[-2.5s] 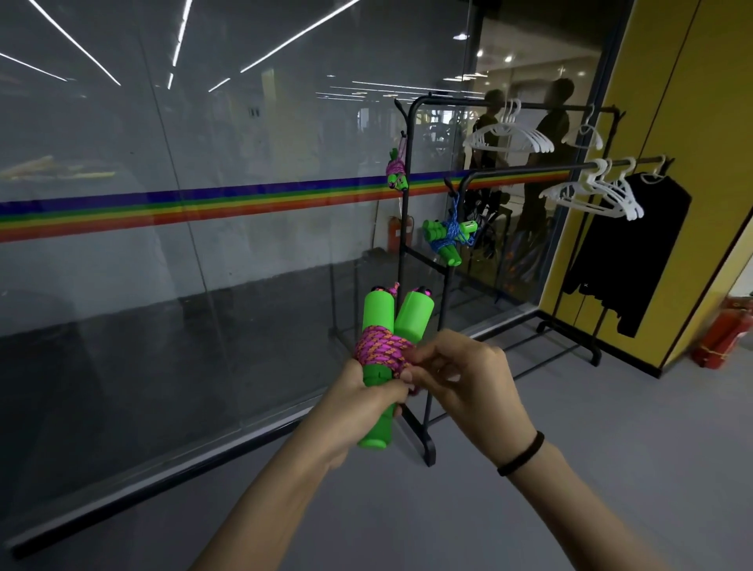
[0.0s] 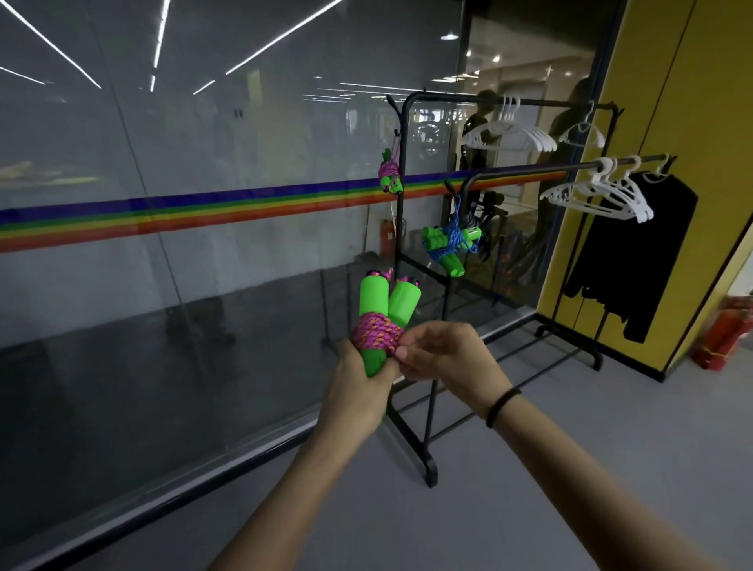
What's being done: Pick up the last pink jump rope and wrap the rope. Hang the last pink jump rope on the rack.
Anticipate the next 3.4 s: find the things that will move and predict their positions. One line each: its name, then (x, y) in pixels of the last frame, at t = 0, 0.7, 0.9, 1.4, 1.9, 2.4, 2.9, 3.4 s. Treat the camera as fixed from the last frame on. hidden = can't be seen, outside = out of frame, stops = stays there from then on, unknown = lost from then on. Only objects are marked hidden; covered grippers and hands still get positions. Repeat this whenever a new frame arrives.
pink jump rope with green handles: hidden (387, 276) (370, 267) (341, 221) (357, 193) (372, 149) (380, 148) (373, 158)

